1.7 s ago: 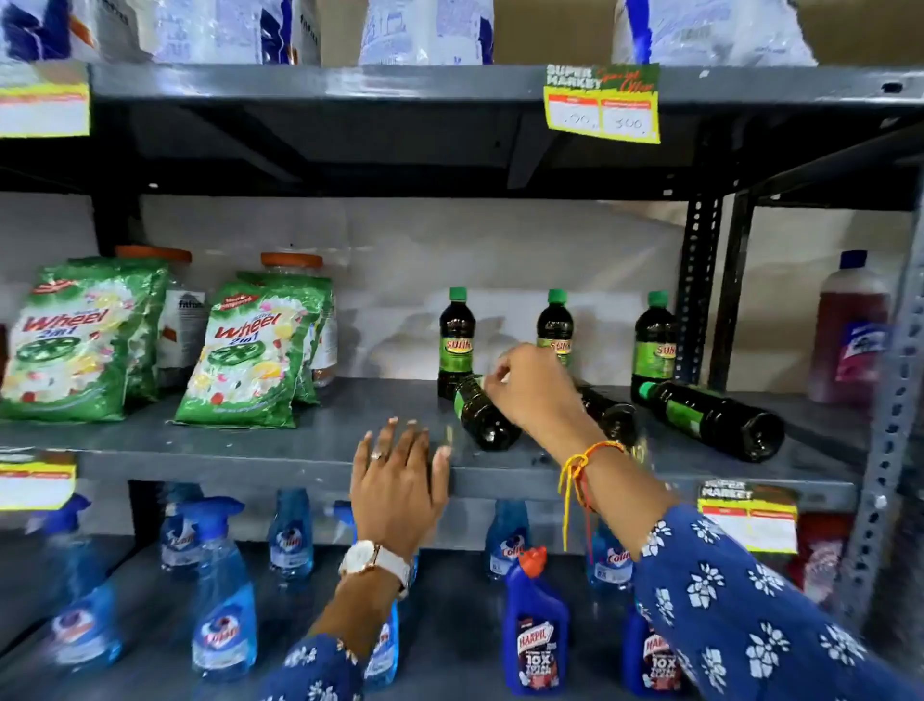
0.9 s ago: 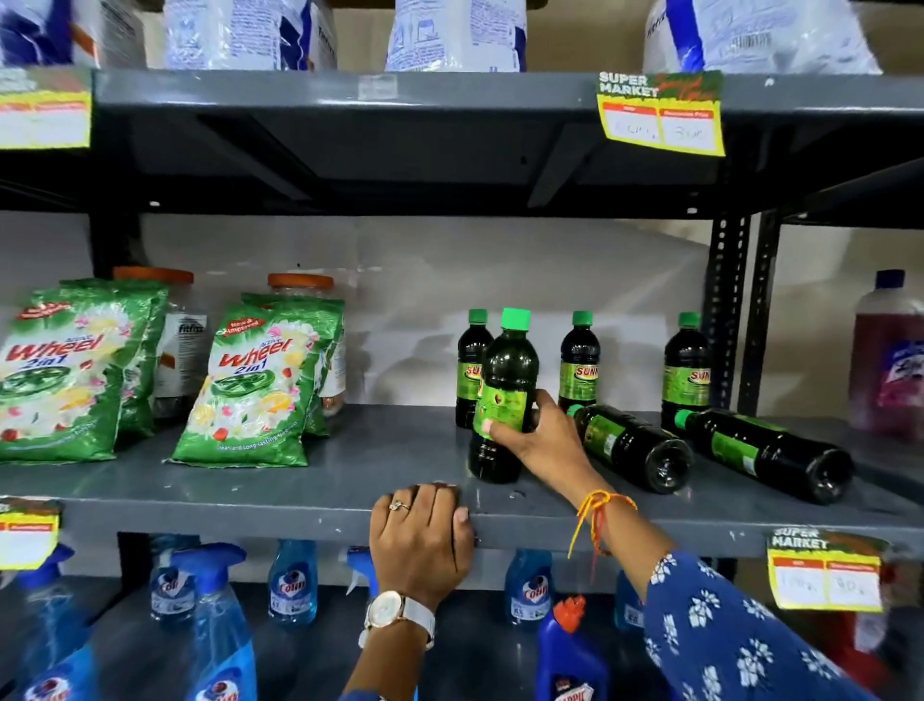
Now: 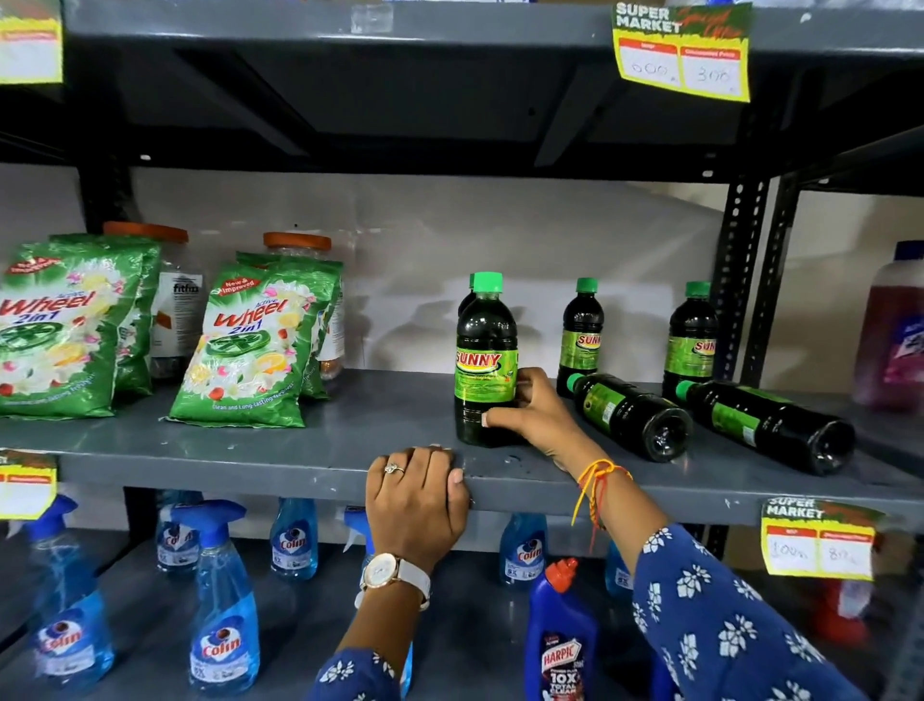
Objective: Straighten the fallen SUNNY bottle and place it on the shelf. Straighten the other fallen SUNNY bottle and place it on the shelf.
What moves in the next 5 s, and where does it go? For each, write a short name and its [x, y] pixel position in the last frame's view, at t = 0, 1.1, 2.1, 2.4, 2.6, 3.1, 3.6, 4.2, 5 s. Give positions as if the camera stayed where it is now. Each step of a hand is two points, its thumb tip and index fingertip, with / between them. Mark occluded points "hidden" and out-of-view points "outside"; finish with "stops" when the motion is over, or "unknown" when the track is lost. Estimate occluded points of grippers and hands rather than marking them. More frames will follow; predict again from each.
dark SUNNY bottle with green cap: [628, 413] [628, 413] [606, 390] [619, 367] [616, 367] [610, 366] [611, 366] [629, 376] [642, 382]
left hand: [451, 461]/[441, 463] [449, 464]/[438, 471] [603, 461]/[590, 477] stops
right hand: [475, 418]/[503, 381] [486, 434]/[490, 400] [607, 398]/[638, 387] [626, 397]/[638, 392] [621, 397]/[632, 380] [610, 424]/[639, 384] [613, 420]/[632, 388] [631, 438]/[634, 399] [645, 445]/[649, 408]

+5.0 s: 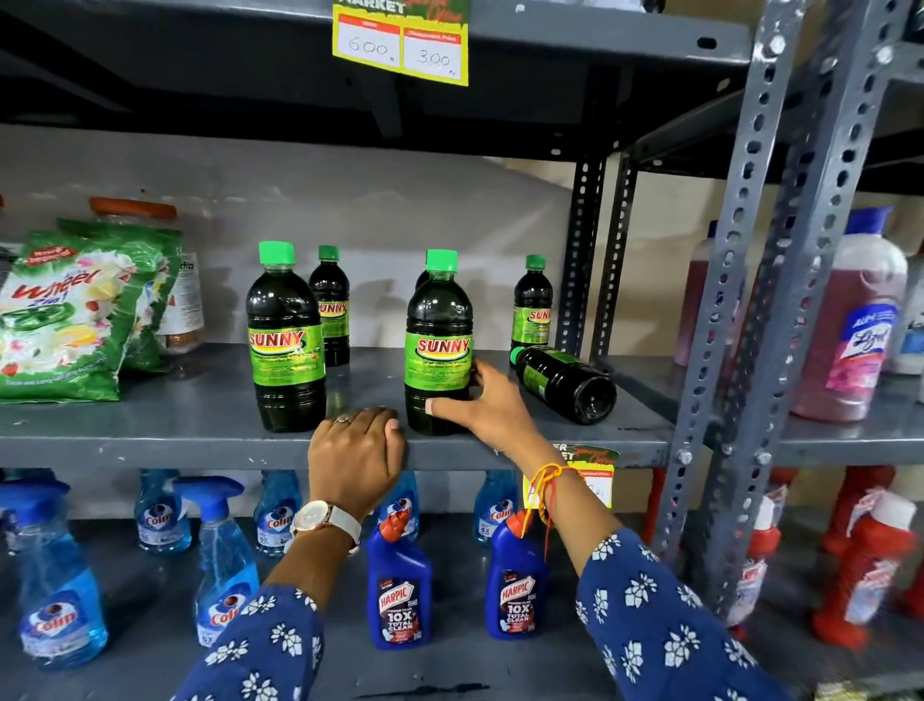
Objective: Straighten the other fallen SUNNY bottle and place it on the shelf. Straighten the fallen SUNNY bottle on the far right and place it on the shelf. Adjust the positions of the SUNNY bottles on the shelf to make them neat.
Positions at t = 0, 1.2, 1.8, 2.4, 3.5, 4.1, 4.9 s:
dark SUNNY bottle with green cap: [564, 383] [575, 341] [564, 341] [556, 340] [577, 350] stops
left hand: [389, 419]/[388, 430] [541, 413]/[530, 442] [538, 414]/[529, 438] [540, 417]/[526, 433] [532, 422]/[518, 449] [494, 396]/[499, 394] [325, 401]/[256, 388]
right hand: [422, 404]/[439, 370] [550, 364]/[568, 341] [547, 387]/[576, 354] [546, 380]/[570, 351] [565, 403]/[589, 369] [562, 374]/[620, 321] [403, 416]/[463, 388]

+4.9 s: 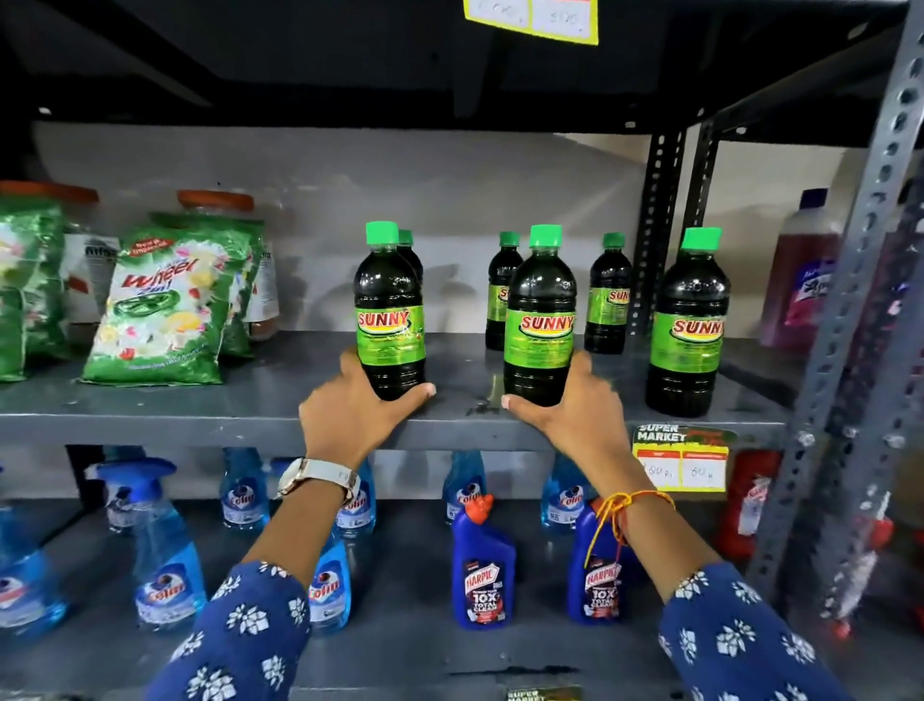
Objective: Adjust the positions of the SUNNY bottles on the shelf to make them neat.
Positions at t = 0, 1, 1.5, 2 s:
dark SUNNY bottle with green cap: [540, 319] [559, 324] [552, 316] [544, 317]
left hand: [427, 381]/[357, 370] [532, 334]/[446, 288] [588, 383]/[510, 375] [579, 384]/[505, 375]
right hand: [504, 396]/[562, 368] [696, 327]/[777, 288] [654, 405]/[668, 372] [658, 405]/[676, 370]

